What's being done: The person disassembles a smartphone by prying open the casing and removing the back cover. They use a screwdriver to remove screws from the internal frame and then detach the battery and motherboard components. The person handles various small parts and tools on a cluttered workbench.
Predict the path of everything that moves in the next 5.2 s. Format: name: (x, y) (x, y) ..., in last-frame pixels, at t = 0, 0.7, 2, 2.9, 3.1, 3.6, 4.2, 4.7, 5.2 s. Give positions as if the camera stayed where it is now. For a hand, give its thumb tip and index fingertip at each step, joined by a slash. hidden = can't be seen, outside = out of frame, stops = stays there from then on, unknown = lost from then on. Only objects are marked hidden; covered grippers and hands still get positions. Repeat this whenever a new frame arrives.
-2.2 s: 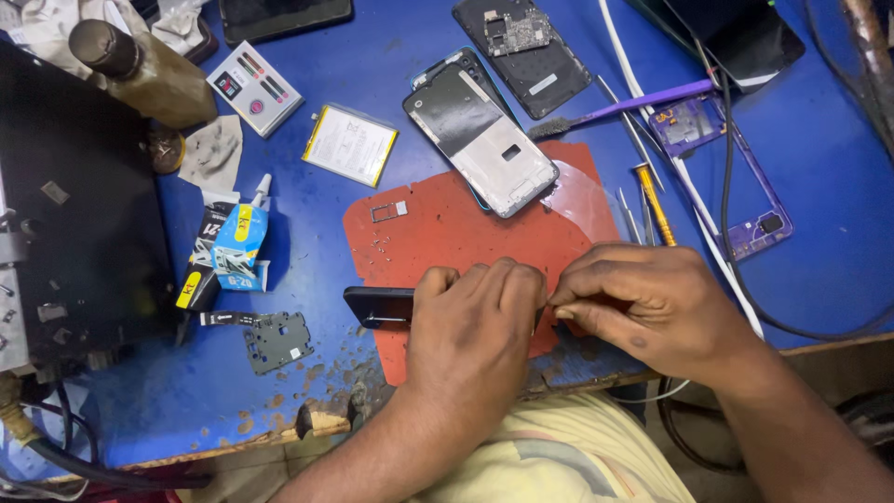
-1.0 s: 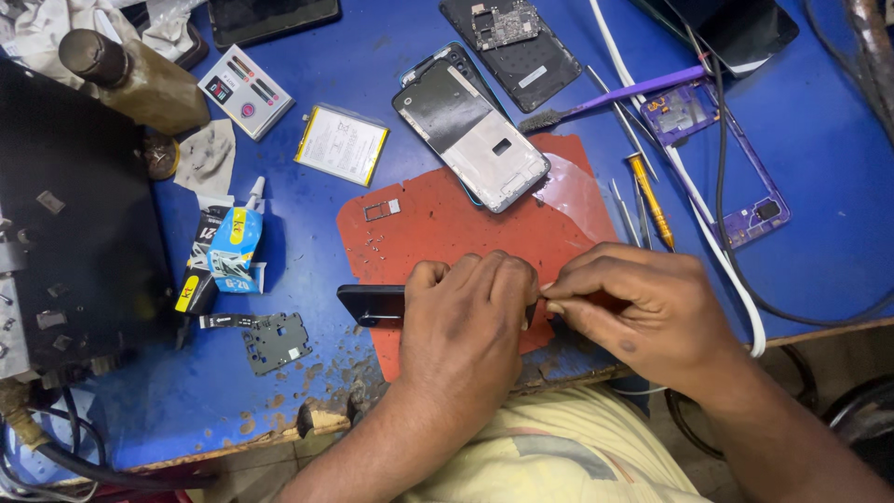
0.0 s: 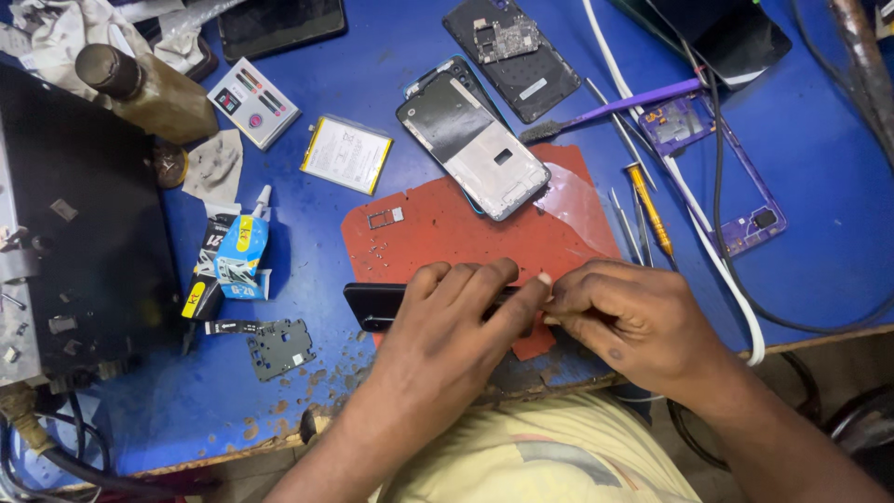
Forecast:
black smartphone: (441, 306) (436, 305) (436, 307) (442, 301) (440, 298) (440, 303) (460, 313) stops
dark phone back cover: (437, 312) (432, 310) (433, 311) (436, 307) (436, 304) (447, 314) (465, 323) (475, 326) (477, 337)
small metal prying blade: (545, 307) (539, 307) (538, 330) (570, 299) (582, 289) stops
left hand: (499, 333)/(535, 281) (504, 334)/(526, 298) (535, 342)/(516, 318) (507, 337)/(510, 316) (509, 333)/(515, 307) (438, 327)/(395, 304) (426, 347)/(400, 323) stops
right hand: (557, 317)/(562, 310) (547, 319)/(554, 305) (551, 335)/(548, 320) (583, 305)/(577, 293) (515, 366)/(536, 305) (508, 311)/(514, 290) (513, 326)/(518, 319) (509, 343)/(521, 335) (512, 361)/(525, 357)

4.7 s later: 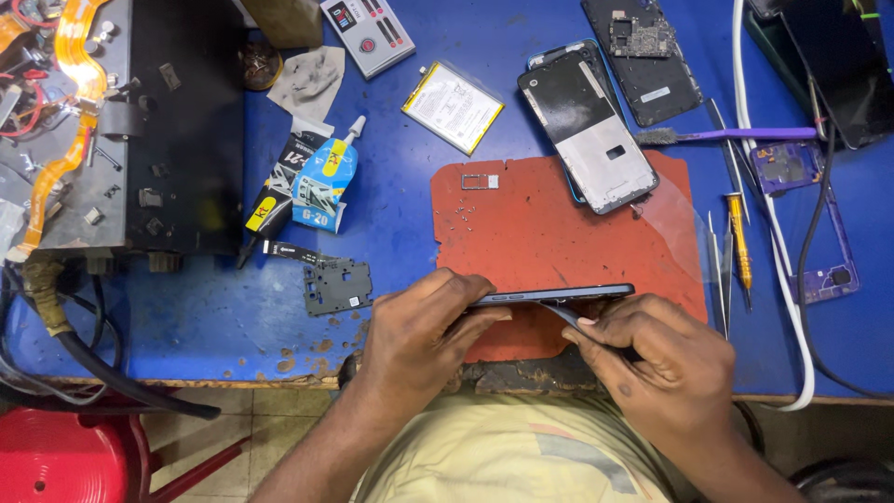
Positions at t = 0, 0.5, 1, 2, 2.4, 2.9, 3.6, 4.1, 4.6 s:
dark phone back cover: (556, 312) (554, 323) (549, 331) (532, 323) (530, 333) (528, 337) (517, 314) (514, 332) (512, 332)
left hand: (502, 320)/(484, 289) (505, 320)/(487, 290) (499, 318)/(485, 285) (463, 304)/(476, 285) (468, 303)/(476, 288) (463, 307)/(476, 289) (466, 306)/(478, 282) (458, 317)/(482, 289) (468, 313)/(482, 290)
right hand: (580, 337)/(599, 331) (576, 355)/(595, 353) (571, 365)/(587, 360) (533, 340)/(559, 341) (537, 349)/(555, 350) (534, 356)/(549, 356) (503, 345)/(522, 321) (512, 347)/(526, 356) (513, 351)/(523, 347)

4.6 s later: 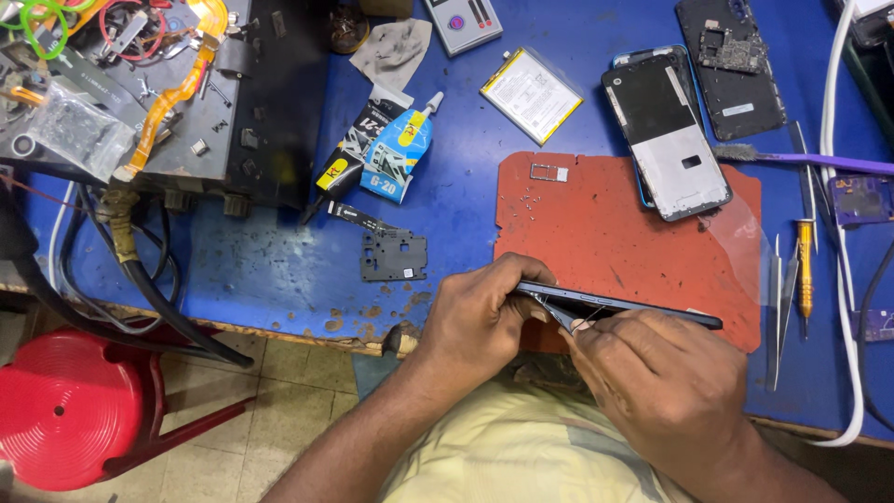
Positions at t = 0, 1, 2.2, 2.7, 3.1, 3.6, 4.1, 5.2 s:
dark phone back cover: (573, 323) (556, 303) hidden hidden hidden hidden (525, 305) (605, 301)
left hand: (524, 301)/(544, 279) (518, 302)/(544, 266) (536, 305)/(545, 279) (530, 303)/(544, 278) (542, 306)/(541, 266) (534, 305)/(544, 268) (537, 306)/(542, 267) (530, 231)/(621, 245)
right hand: (574, 341)/(588, 338) (564, 325)/(574, 290) (555, 312)/(548, 310) (544, 304)/(548, 308) (523, 311)/(540, 296) (547, 308)/(541, 306) (553, 315)/(539, 306) (590, 309)/(633, 285)

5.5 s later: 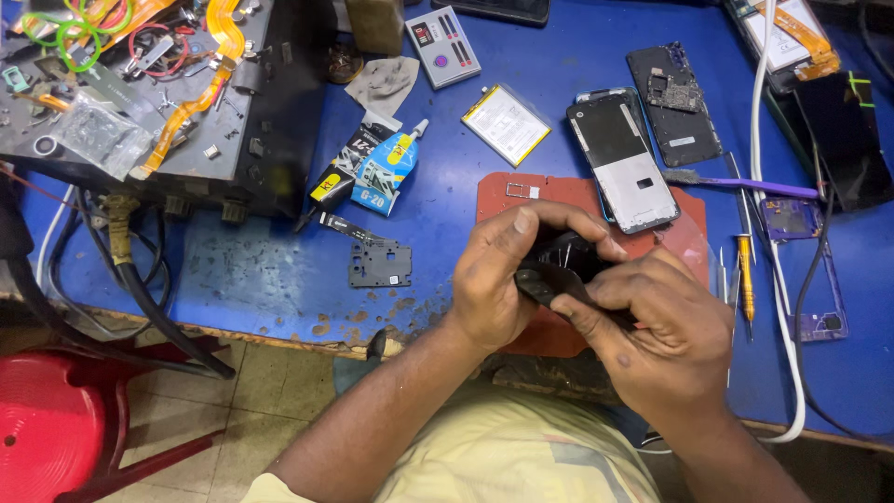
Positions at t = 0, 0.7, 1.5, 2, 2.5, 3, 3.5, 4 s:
black smartphone: (580, 265) (581, 263) (583, 262) (576, 256) (566, 197) (576, 196) (584, 204) (593, 239)
dark phone back cover: (573, 293) (564, 298) (569, 293) (563, 296) (592, 273) (598, 278) (612, 297) (644, 333)
left hand: (519, 210)/(587, 240) (474, 209)/(575, 231) (463, 201)/(562, 218) (471, 231)/(566, 223) (505, 198)/(591, 170) (535, 198)/(606, 180) (544, 209)/(623, 190) (542, 240)/(633, 205)
right hand: (559, 303)/(593, 298) (567, 323)/(590, 303) (571, 342)/(606, 307) (561, 324)/(575, 299) (572, 306)/(574, 264) (567, 323)/(573, 283) (588, 349)/(595, 301) (636, 409)/(625, 324)

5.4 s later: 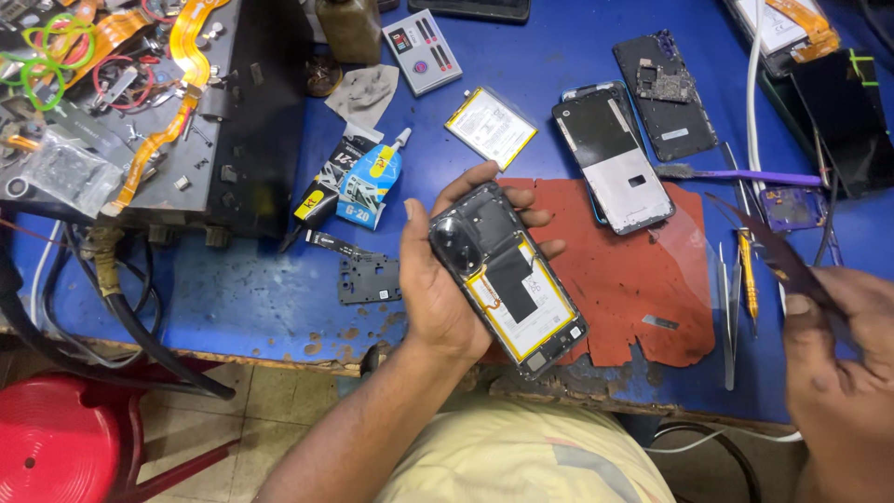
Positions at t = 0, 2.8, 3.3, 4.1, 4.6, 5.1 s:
black smartphone: (507, 279) (544, 299) (544, 299) (564, 305) stops
dark phone back cover: (789, 265) hidden outside stops
red rotary tool with thin metal tip: hidden hidden (630, 374) (737, 359) (706, 349) (693, 351)
right hand: (803, 309)/(806, 298) (680, 315)/(687, 296) (632, 402)/(611, 335) (688, 366)/(724, 315) (679, 368)/(711, 315) (668, 370)/(705, 318)

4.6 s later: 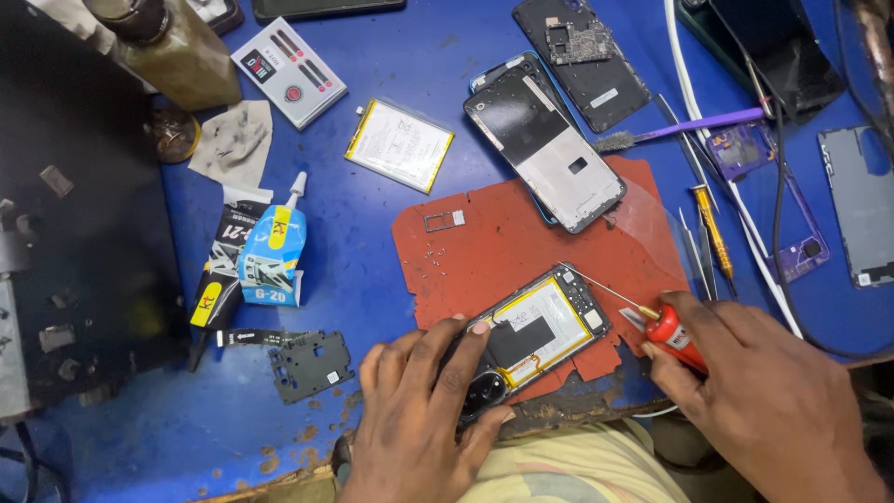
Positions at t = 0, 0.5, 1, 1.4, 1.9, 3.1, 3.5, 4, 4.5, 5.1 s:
red rotary tool with thin metal tip: (679, 340) (667, 345) (671, 345) (669, 347) (663, 348) (631, 350) (624, 352) (620, 351) (604, 357) (597, 356)
right hand: (656, 365)/(676, 300) (646, 370)/(671, 306) (652, 373)/(677, 308) (652, 376)/(677, 310) (644, 375)/(669, 309) (613, 377)/(632, 312) (604, 381)/(624, 312) (600, 378)/(620, 308) (585, 381)/(599, 313) (581, 381)/(597, 308)

